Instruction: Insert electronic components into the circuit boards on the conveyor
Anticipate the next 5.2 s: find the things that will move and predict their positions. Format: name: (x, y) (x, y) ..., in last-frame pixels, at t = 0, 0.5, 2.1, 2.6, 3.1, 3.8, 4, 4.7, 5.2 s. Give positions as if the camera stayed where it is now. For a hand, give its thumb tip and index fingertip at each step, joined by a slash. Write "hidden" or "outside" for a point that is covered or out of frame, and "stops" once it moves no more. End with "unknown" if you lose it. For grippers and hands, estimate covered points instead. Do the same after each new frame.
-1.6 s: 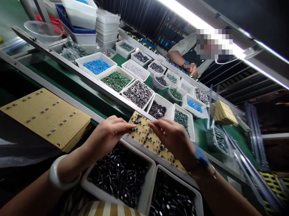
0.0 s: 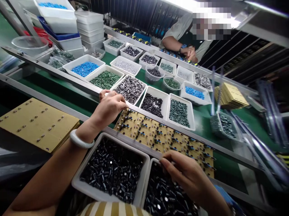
black cylindrical capacitor: (161, 158) (154, 133) hidden hidden hidden hidden hidden hidden hidden
black cylindrical capacitor: hidden hidden (126, 128) (140, 115) (141, 114) (143, 117) hidden hidden hidden
black cylindrical capacitor: hidden hidden hidden hidden hidden (179, 177) (171, 154) (143, 129) (140, 123)
left hand: (125, 106)/(129, 108) (120, 182)/(125, 175) (124, 130)/(129, 119) (139, 115)/(141, 115) (139, 112)/(142, 116) (139, 112)/(144, 117) (143, 122)/(151, 119) (134, 185)/(129, 186) (136, 182)/(133, 181)
right hand: (162, 160)/(161, 166) (155, 135)/(151, 130) (151, 121)/(152, 119) (164, 196)/(161, 196) (171, 184)/(163, 181) (184, 176)/(179, 171) (175, 154)/(168, 150) (144, 130)/(143, 129) (140, 123)/(143, 127)

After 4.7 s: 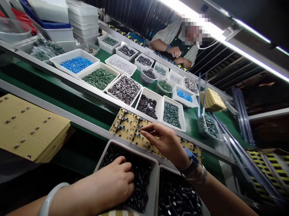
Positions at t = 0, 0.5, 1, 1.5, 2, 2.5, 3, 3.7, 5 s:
black cylindrical capacitor: (140, 131) (137, 125) hidden hidden hidden hidden hidden hidden hidden
black cylindrical capacitor: hidden hidden (120, 139) (132, 126) (136, 122) hidden hidden hidden hidden
black cylindrical capacitor: hidden hidden hidden hidden (165, 188) (165, 184) (160, 156) (134, 136) hidden
left hand: (130, 189)/(125, 190) (133, 186)/(130, 185) (118, 140)/(126, 136) (132, 128)/(135, 127) (133, 121)/(135, 123) (133, 122)/(141, 123) (132, 139)/(143, 134) (130, 189)/(125, 190) (128, 133)/(131, 133)
right hand: (141, 132)/(140, 131) (137, 125)/(140, 129) (153, 141)/(157, 147) (158, 201)/(155, 201) (164, 192)/(163, 192) (169, 188)/(161, 181) (162, 159)/(156, 153) (138, 139)/(133, 138) (159, 202)/(159, 204)

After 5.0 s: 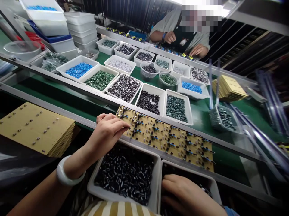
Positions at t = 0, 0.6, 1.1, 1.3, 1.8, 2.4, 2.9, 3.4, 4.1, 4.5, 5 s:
black cylindrical capacitor: (129, 128) (131, 128) (133, 125) (134, 125) hidden hidden hidden hidden hidden hidden hidden
black cylindrical capacitor: hidden hidden hidden hidden (174, 179) (154, 142) (151, 139) hidden hidden hidden hidden
black cylindrical capacitor: hidden hidden hidden hidden hidden hidden hidden (135, 140) (146, 132) stops
black cylindrical capacitor: hidden hidden hidden hidden hidden hidden hidden hidden (167, 174) (169, 169) (166, 162)
left hand: (127, 128)/(129, 129) (128, 126)/(130, 129) (127, 124)/(132, 126) (127, 123)/(133, 126) (133, 131)/(143, 130) (136, 179)/(130, 182) (138, 170)/(135, 169) (134, 139)/(136, 140) (147, 132)/(143, 134) stops
right hand: (164, 197)/(164, 199) (165, 193)/(163, 193) (165, 185)/(160, 178) (163, 185)/(160, 184) (175, 178)/(175, 183) (158, 146)/(155, 141) (152, 140)/(151, 140) (170, 190)/(167, 183) (171, 177)/(165, 173) (174, 173)/(167, 166) (173, 169)/(166, 161)

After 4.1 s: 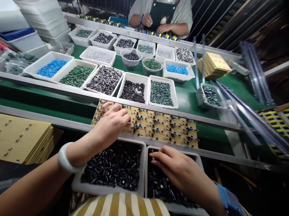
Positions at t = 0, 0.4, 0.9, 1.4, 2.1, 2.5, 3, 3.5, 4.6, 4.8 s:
black cylindrical capacitor: (153, 158) (153, 153) (148, 148) (145, 127) (134, 119) hidden hidden hidden hidden hidden
black cylindrical capacitor: hidden hidden hidden hidden hidden hidden (130, 122) (132, 114) stops
left hand: (130, 122)/(126, 124) (130, 121)/(126, 124) (129, 121)/(127, 125) (134, 140)/(133, 137) (123, 167)/(122, 171) (118, 143)/(120, 143) (125, 123)/(135, 120) (131, 115)/(134, 114) (133, 113)/(130, 114) (133, 113)/(129, 115)
right hand: (156, 160)/(151, 158) (157, 156)/(151, 151) (155, 153)/(148, 147) (147, 132)/(144, 125) (137, 122)/(133, 120) (148, 131)/(149, 132) (155, 168)/(150, 158) (156, 168)/(153, 172) (155, 165)/(153, 162) (154, 165)/(152, 162)

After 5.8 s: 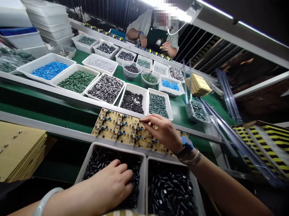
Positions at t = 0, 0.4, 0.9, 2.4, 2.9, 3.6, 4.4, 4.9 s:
black cylindrical capacitor: hidden hidden (119, 134) (138, 116) hidden hidden hidden hidden
black cylindrical capacitor: hidden hidden hidden (159, 164) (165, 139) (156, 124) hidden hidden
black cylindrical capacitor: hidden hidden hidden hidden hidden hidden (140, 139) (151, 122)
left hand: (128, 191)/(124, 191) (123, 175)/(126, 176) (117, 135)/(121, 133) (138, 117)/(140, 117) (127, 187)/(124, 187) (140, 194)/(138, 191) (137, 138)/(138, 138) (148, 121)/(152, 124)
right hand: (144, 123)/(140, 122) (140, 123)/(138, 124) (151, 158)/(155, 160) (161, 168)/(156, 163) (166, 142)/(162, 137) (157, 126)/(157, 127) (162, 172)/(163, 173) (157, 188)/(155, 187)

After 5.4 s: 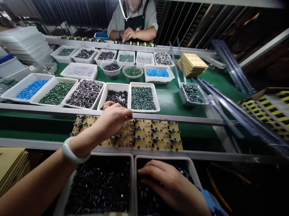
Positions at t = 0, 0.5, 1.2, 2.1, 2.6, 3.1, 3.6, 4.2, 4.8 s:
black cylindrical capacitor: hidden (140, 172) (146, 143) (134, 129) (130, 130) hidden hidden hidden hidden
black cylindrical capacitor: hidden hidden hidden hidden (115, 146) (122, 132) (128, 126) (129, 129) hidden
black cylindrical capacitor: hidden hidden hidden hidden hidden hidden hidden (142, 172) (132, 144)
left hand: (125, 116)/(130, 120) (123, 116)/(131, 122) (121, 188)/(115, 189) (111, 180)/(113, 186) (112, 145)/(117, 146) (121, 132)/(123, 132) (126, 126)/(129, 127) (127, 128)/(130, 133) (116, 194)/(115, 197)
right hand: (144, 179)/(137, 175) (144, 178)/(135, 166) (145, 148)/(143, 140) (141, 133)/(134, 133) (141, 132)/(131, 132) (144, 196)/(146, 189) (145, 184)/(147, 188) (146, 176)/(139, 170) (136, 148)/(134, 144)

